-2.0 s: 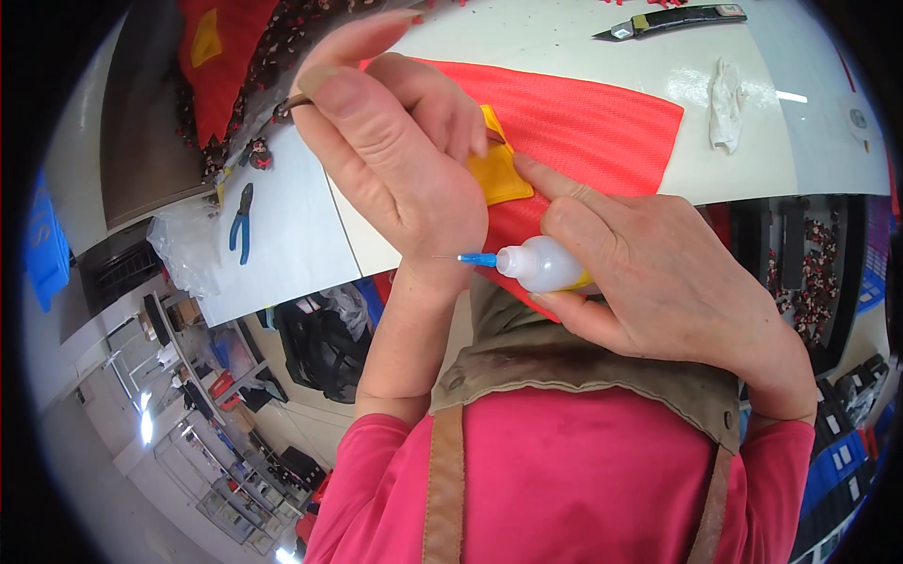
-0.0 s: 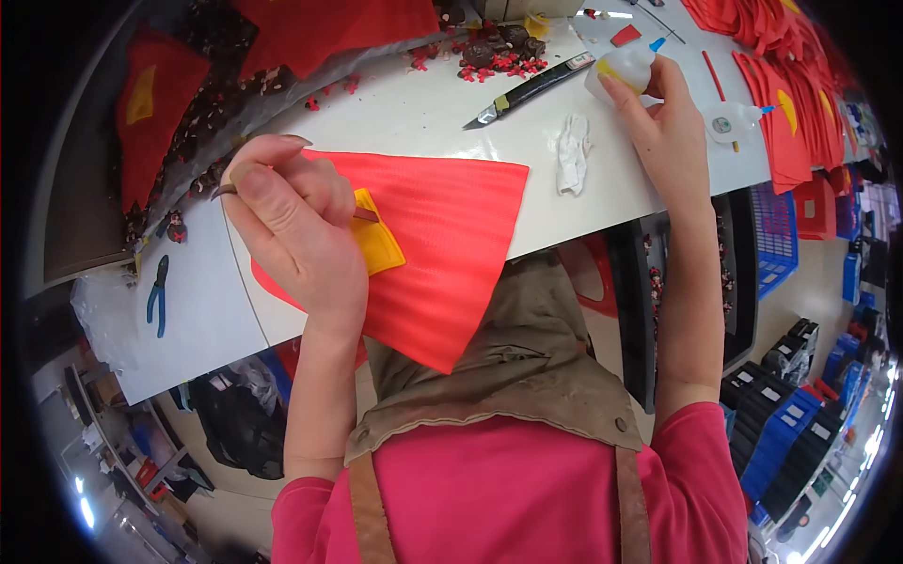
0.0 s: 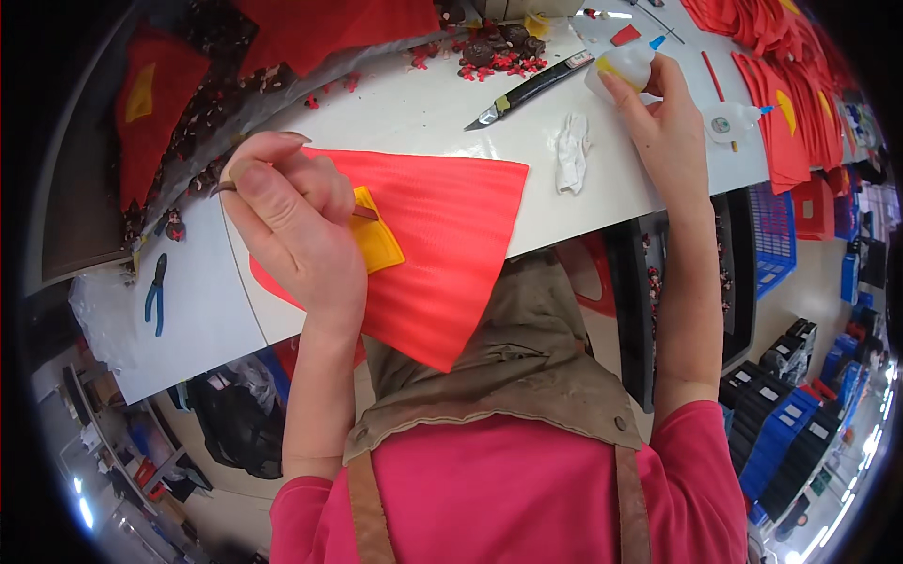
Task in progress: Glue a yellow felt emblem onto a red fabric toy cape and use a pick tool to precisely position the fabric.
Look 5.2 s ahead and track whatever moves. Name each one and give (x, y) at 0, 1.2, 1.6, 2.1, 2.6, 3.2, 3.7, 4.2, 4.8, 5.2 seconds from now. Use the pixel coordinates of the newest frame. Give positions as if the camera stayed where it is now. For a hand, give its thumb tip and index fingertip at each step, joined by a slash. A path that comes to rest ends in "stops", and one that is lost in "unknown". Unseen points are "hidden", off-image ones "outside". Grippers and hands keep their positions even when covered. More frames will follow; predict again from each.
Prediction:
curved metal tweezers: (299, 200) (288, 198) (266, 226) (284, 195) (276, 210) (284, 201) (287, 198) (279, 211) stops
crumpled white tissue: (571, 154) (394, 199) (421, 241) (402, 207) (405, 196) (405, 200) (419, 204) (454, 241) (603, 162) (603, 162)
left hand: (239, 166)/(295, 147) (223, 164)/(279, 137) (187, 248)/(236, 197) (224, 168)/(281, 142) (195, 209)/(250, 174) (236, 155)/(297, 132) (205, 184)/(241, 156) (198, 215)/(240, 185) (227, 175)/(287, 139) (195, 186)/(252, 152)
right hand: (610, 83)/(635, 67) (391, 203)/(393, 183) (426, 238)/(424, 221) (415, 229)/(405, 213) (442, 227)/(399, 198) (405, 201)/(404, 185) (397, 202)/(399, 187) (434, 239)/(433, 224) (619, 140)/(622, 123) (517, 282)/(514, 256)

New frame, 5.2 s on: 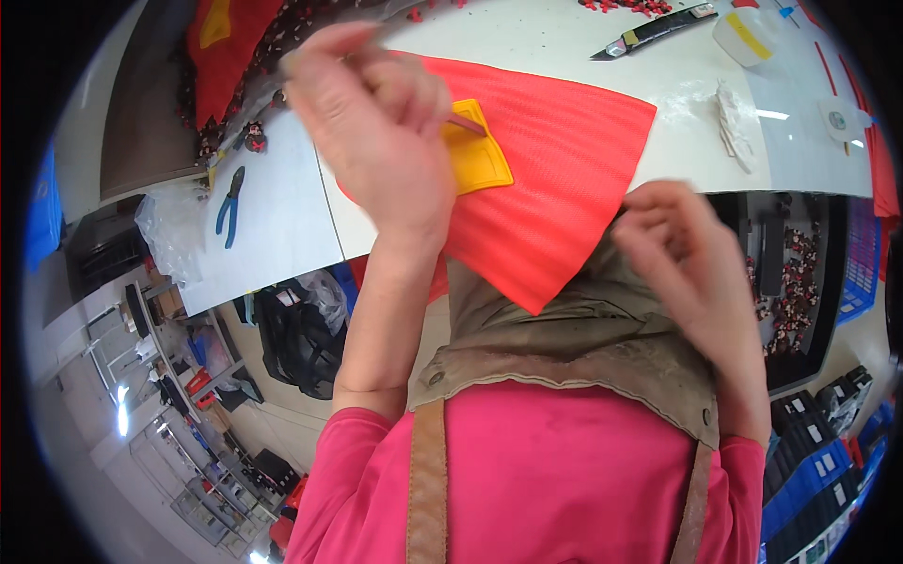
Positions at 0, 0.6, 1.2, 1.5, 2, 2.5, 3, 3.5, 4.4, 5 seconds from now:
red toy cape with yellow emblem: (529, 169) (514, 177) (500, 165) (489, 147) (482, 158) (490, 170) (493, 175) (493, 178) (556, 149) (571, 160)
curved metal tweezers: (388, 102) (354, 108) (301, 112) (286, 128) (284, 164) (299, 151) (314, 145) (316, 151) (351, 192) (372, 173)
left hand: (286, 65)/(359, 37) (429, 107)/(376, 83) (393, 100)/(322, 63) (363, 111)/(289, 69) (361, 137)/(287, 77) (355, 136)/(307, 65) (358, 135)/(332, 65) (371, 136)/(335, 79) (427, 184)/(346, 77) (471, 176)/(402, 74)
right hand: (638, 230)/(639, 202) (594, 249)/(625, 202) (563, 338)/(621, 290) (624, 250)/(689, 142) (570, 154)/(494, 122) (554, 176)/(494, 133) (553, 176)/(495, 126) (565, 163)/(505, 120) (654, 127)/(623, 58) (828, 109)/(834, 103)

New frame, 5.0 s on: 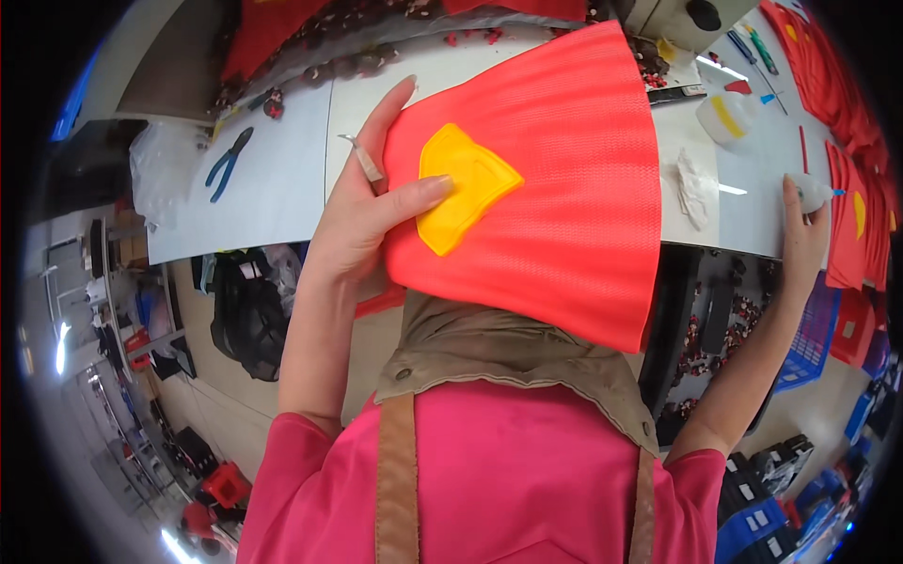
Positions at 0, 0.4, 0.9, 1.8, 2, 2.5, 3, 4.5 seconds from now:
red toy cape with yellow emblem: (536, 190) (538, 172) (517, 169) (522, 175) (523, 174) (521, 172) (522, 172) (525, 197)
curved metal tweezers: (370, 166) (370, 180) (357, 222) (358, 223) (356, 222) (356, 222) (355, 223) (348, 193)
clear glue bottle with blue needle tip: (810, 193) (806, 245) (676, 257) (671, 261) (672, 259) (674, 260) (676, 262) (703, 169)
left hand: (452, 187)/(415, 90) (464, 188)/(390, 86) (461, 217)/(353, 96) (464, 219)/(355, 96) (463, 218)/(351, 96) (466, 220)/(353, 96) (466, 222)/(354, 92) (424, 201)/(387, 102)
right hand: (789, 183)/(799, 179) (781, 249)/(798, 211) (657, 286)/(687, 243) (654, 286)/(679, 246) (656, 284)/(680, 245) (653, 284)/(682, 246) (654, 286)/(684, 248) (629, 191)/(657, 158)

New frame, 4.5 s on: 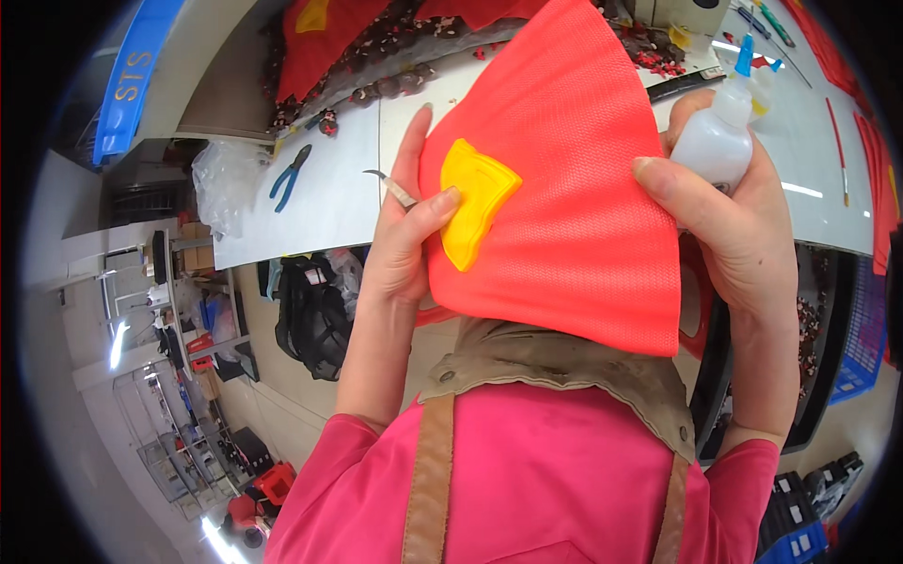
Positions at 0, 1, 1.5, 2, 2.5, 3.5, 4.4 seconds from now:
red toy cape with yellow emblem: (557, 190) (536, 171) stops
curved metal tweezers: (399, 193) (423, 139) (448, 129) (461, 120) (457, 137) (434, 124) hidden
glue bottle with yellow tape: (756, 96) (756, 96) (756, 96) (756, 96) (756, 96) (622, 192) (608, 185)
clear glue bottle with blue needle tip: (714, 141) (767, 189) (815, 185) (842, 184) stops
left hand: (464, 197)/(430, 114) (335, 113)/(428, 84) (391, 93)/(461, 84) (425, 79)/(471, 107) (410, 98)/(448, 124) (414, 85)/(461, 104) unknown
right hand: (640, 168)/(667, 136) (746, 167)/(749, 157) unknown

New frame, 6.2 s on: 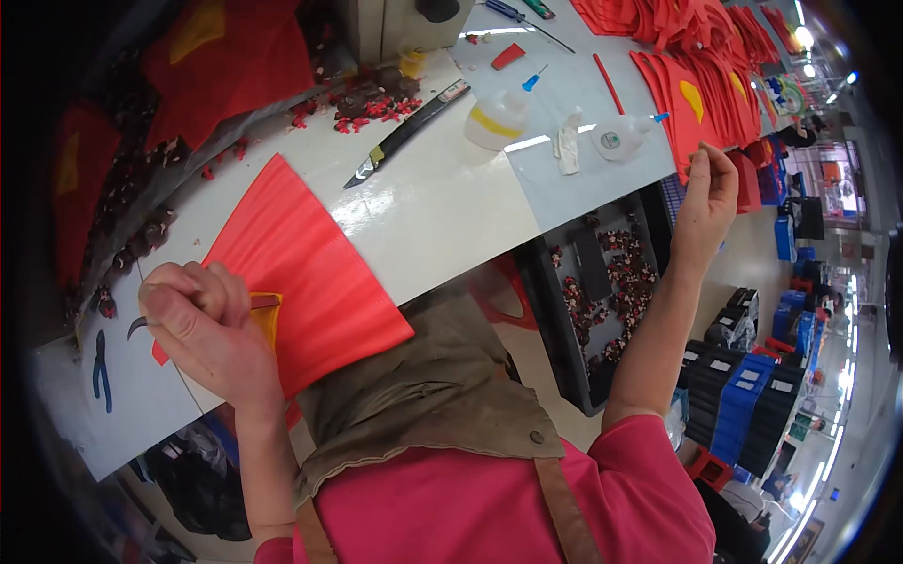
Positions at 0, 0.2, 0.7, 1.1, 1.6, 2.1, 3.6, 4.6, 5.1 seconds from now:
red toy cape with yellow emblem: (299, 279) (299, 279) (299, 279) (299, 279) (288, 310) (273, 348) (294, 271) (281, 299) (293, 282)
curved metal tweezers: (202, 307) (208, 306) (198, 320) (190, 322) (159, 394) (164, 380) (183, 380) (202, 290) (281, 383)
clear glue bottle with blue needle tip: (619, 137) (619, 137) (619, 137) (619, 137) (619, 137) (619, 137) (619, 137) (619, 137) (612, 192)
left hand: (147, 285)/(195, 295) (151, 285)/(200, 290) (154, 292)/(195, 294) (150, 289)/(203, 279) (114, 363)/(146, 363) (191, 359)/(178, 343) (126, 366)/(150, 306) (227, 282)/(200, 264) (298, 363)/(282, 328)
right hand: (700, 155)/(698, 145) (682, 155)/(680, 143) (610, 157)/(606, 147) (481, 266)/(476, 256) (389, 369)/(389, 345) (385, 466)/(372, 453) (327, 297)/(313, 266) (651, 175)/(673, 164) (595, 193)/(606, 169)

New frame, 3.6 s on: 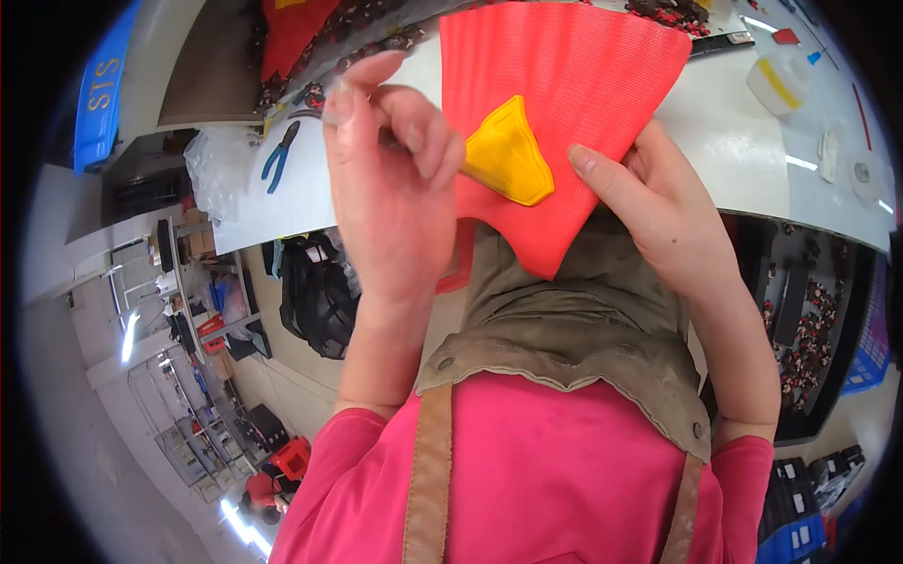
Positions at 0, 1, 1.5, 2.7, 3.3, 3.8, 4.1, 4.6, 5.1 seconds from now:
red toy cape with yellow emblem: (547, 120) (512, 152) (536, 137) stops
curved metal tweezers: (388, 137) (436, 101) (485, 210) (468, 212) (470, 212) (470, 212) (494, 202) (453, 73) (469, 68)
clear glue bottle with blue needle tip: (865, 176) (865, 176) (855, 221) (651, 183) (647, 181) (697, 173) (862, 216) (856, 176) (863, 178)
left hand: (328, 95)/(388, 57) (467, 104)/(443, 82) (511, 204)/(517, 158) (523, 261)/(544, 193) (525, 261)/(544, 194) (524, 262)/(545, 193) (546, 236)/(556, 173) (408, 19)/(464, 1) (391, 18)/(493, 48)

